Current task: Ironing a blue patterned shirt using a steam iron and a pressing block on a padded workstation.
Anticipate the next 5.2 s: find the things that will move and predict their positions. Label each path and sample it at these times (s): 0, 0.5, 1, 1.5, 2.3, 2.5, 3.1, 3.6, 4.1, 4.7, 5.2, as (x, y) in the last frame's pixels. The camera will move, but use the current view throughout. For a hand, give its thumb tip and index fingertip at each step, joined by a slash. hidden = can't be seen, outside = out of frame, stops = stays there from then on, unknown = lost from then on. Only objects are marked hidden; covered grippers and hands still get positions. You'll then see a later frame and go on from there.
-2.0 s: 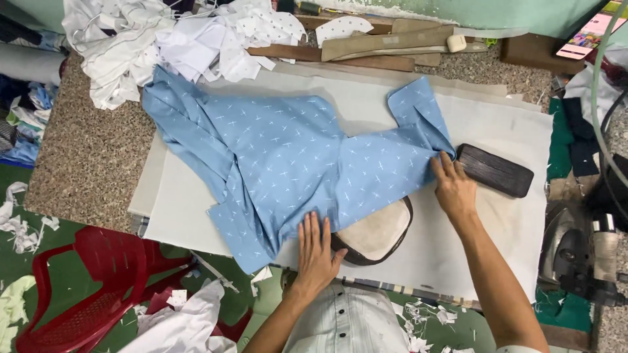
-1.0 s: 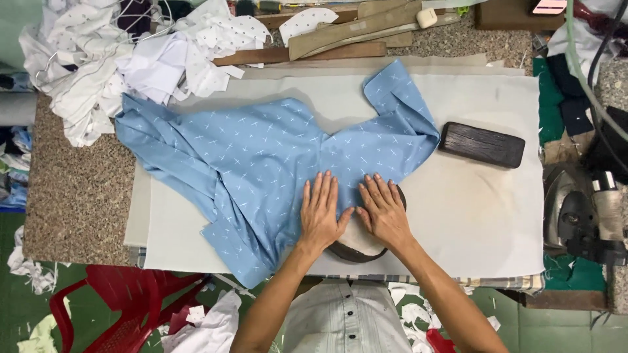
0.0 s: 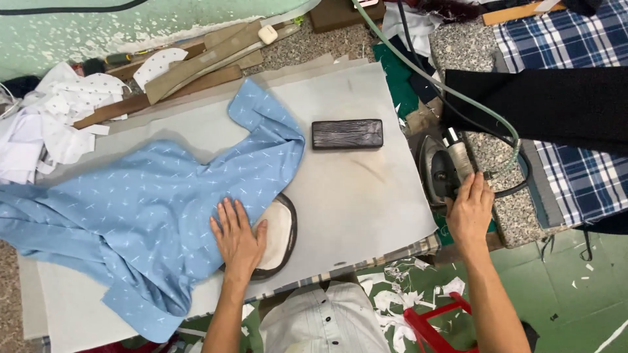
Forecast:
steam iron: (446, 172) (453, 171) (284, 227) (210, 230) (219, 234) (220, 233) (248, 254) (394, 241) (369, 197) (361, 191) (365, 159)
dark rectangular pressing block: (347, 134) (347, 134) (347, 134) (347, 134) (347, 134) (347, 134) (347, 134) (347, 134) (241, 232) (214, 219) (329, 224)
round padded pressing cushion: (267, 235) (259, 241) (256, 248) stops
left hand: (266, 221)/(238, 202) (293, 220)/(273, 194) outside outside (77, 321)/(119, 308) (74, 329)/(116, 315) (96, 324)/(126, 300) (331, 147)/(352, 125) (262, 253)/(237, 237) (242, 224)/(211, 220) (341, 247)/(327, 222)
right hand: (443, 198)/(471, 176) (449, 154)/(457, 149) (275, 215)/(296, 194) (188, 209)/(213, 211) (196, 217)/(226, 216) (200, 216)/(228, 217) (229, 253)/(250, 237) (388, 235)/(403, 224) (359, 184)/(374, 167) (351, 179)/(364, 162) (357, 138)/(374, 128)

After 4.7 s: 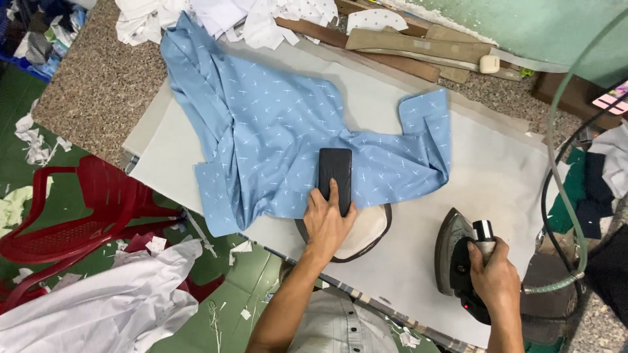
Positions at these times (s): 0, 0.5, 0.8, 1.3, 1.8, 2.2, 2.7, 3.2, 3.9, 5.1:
steam iron: (468, 263) (494, 239) (497, 239) (498, 242) (498, 242) (498, 235) (494, 246) (344, 206) (349, 209) (339, 168)
dark rectangular pressing block: (335, 181) (412, 263) (408, 266) (408, 266) (408, 266) (416, 258) (347, 240) (258, 240) (214, 234) (316, 247)
left hand: (351, 203)/(331, 179) (406, 289)/(412, 260) (343, 255)/(344, 241) (268, 217)/(272, 203) (268, 242)/(266, 219) (432, 298)/(434, 252) (352, 264)/(361, 234) (261, 259)/(259, 234) (199, 236)/(219, 224) (337, 258)/(321, 232)
right hand: (473, 247)/(493, 242) (509, 218)/(527, 221) (498, 269)/(521, 245) (413, 195)/(408, 181) (463, 226)/(463, 207) (479, 259)/(536, 238) (505, 231)/(514, 230) (337, 191)/(355, 194) (340, 191)/(365, 199) (326, 185)/(332, 158)

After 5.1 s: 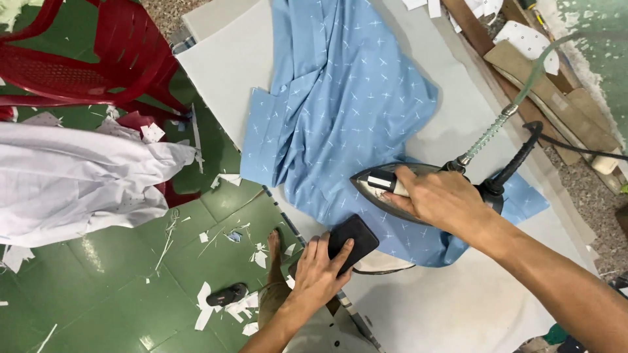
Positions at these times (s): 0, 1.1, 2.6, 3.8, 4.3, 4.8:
blue patterned shirt: (343, 118) (343, 118) (352, 105) (337, 54) (398, 112) (320, 107)
steam iron: (412, 191) outside outside stops
dark rectangular pressing block: (339, 250) (448, 302) (478, 332) (462, 313) (489, 346) (489, 346)
round padded pressing cushion: (383, 255) (383, 255) (369, 242) (593, 261) stops
left hand: (347, 267)/(350, 238) (426, 313)/(457, 304) (274, 39)/(271, 60) (337, 113)/(340, 91) (414, 245)/(441, 216) outside
right hand: (389, 199)/(408, 175) outside (382, 254)/(382, 242) (464, 290)/(493, 295) (416, 255)/(417, 248) outside

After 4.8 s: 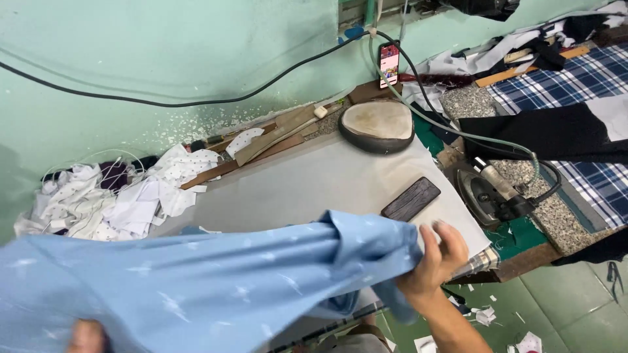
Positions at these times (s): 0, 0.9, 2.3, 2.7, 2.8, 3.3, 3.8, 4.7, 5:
blue patterned shirt: (216, 284) (276, 135) (274, 218) stops
dark rectangular pressing block: (411, 200) (411, 200) (418, 197) (418, 180) (418, 179) (418, 179) (418, 179) (433, 192) (381, 254)
left hand: (76, 290)/(54, 305) (93, 199)/(78, 190) (223, 310)/(212, 301) (278, 250)/(272, 239) (283, 242)/(278, 231) (293, 242)/(281, 227) (303, 250)/(293, 232) (435, 214)/(431, 189) (386, 275)/(380, 250)
right hand: (407, 243)/(419, 224) (478, 151)/(474, 121) (408, 203)/(408, 188) (395, 180)/(402, 165) (372, 192)/(373, 179) (339, 216)/(346, 197) (426, 224)/(434, 212) (503, 213)/(518, 189) (506, 193)/(505, 179)

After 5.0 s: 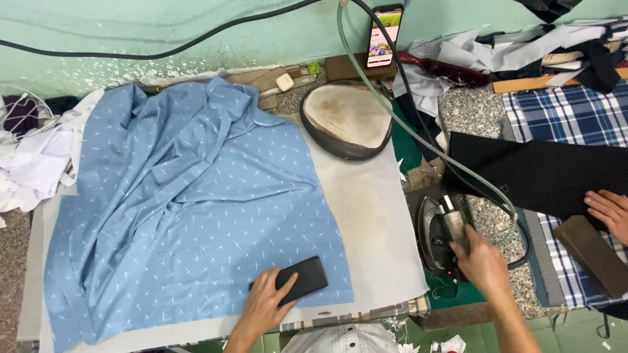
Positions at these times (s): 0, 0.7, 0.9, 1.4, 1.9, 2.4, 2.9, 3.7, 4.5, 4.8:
steam iron: (444, 237) (356, 269) (336, 263) (342, 216) (378, 232) (386, 237) (355, 235) (313, 214) (380, 229) (390, 231)
dark rectangular pressing block: (291, 282) (261, 293) (261, 293) (261, 293) (269, 274) (312, 214) (206, 240) (200, 236) (204, 237) (206, 237)
left hand: (297, 299)/(297, 272) (315, 217)/(319, 196) (317, 211)/(324, 193) (281, 273)/(280, 246) (283, 288)/(285, 264) (322, 229)/(328, 208) (223, 246)/(213, 228) (218, 240)/(200, 223) (219, 242)/(198, 226) (220, 247)/(205, 227)
right hand: (459, 243)/(467, 225) (354, 264)/(367, 247) (320, 258)/(337, 242) (321, 214)/(339, 206) (365, 222)/(381, 214) (423, 266)/(406, 237) (335, 234)/(345, 209) (290, 220)/(303, 210) (367, 219)/(388, 214) (396, 258)/(404, 235)

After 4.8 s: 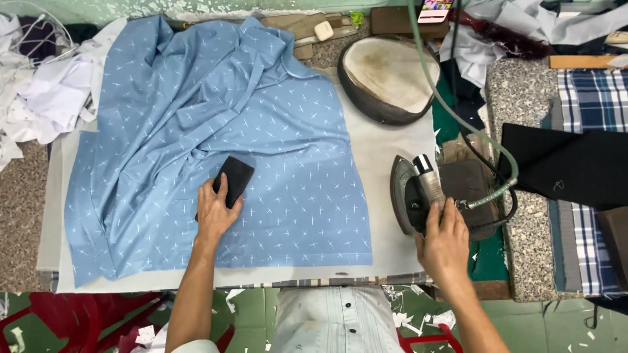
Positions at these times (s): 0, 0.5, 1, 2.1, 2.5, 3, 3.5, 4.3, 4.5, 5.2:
steam iron: (418, 198) (423, 195) (420, 195) (216, 267) (136, 270) (137, 276) (266, 271) (156, 277) (204, 273) (279, 267)
dark rectangular pressing block: (227, 186) (351, 175) (365, 233) (365, 236) (365, 236) (365, 236) (365, 236) (365, 236) (365, 236) (368, 230)
left hand: (241, 197)/(227, 175) (365, 189)/(360, 167) (390, 246)/(364, 219) (135, 272)/(117, 258) (123, 275)/(112, 259) (105, 276)/(110, 259) (125, 260)/(115, 255) (95, 278)/(108, 259) (119, 265)/(110, 258) (375, 259)/(357, 242)
right hand: (423, 224)/(436, 201) (429, 224)/(438, 204) (439, 220)/(447, 185) (205, 278)/(211, 254) (125, 284)/(133, 260) (124, 286)/(137, 269) (259, 286)/(272, 265) (138, 297)/(152, 277) (189, 290)/(203, 270) (261, 284)/(268, 263)

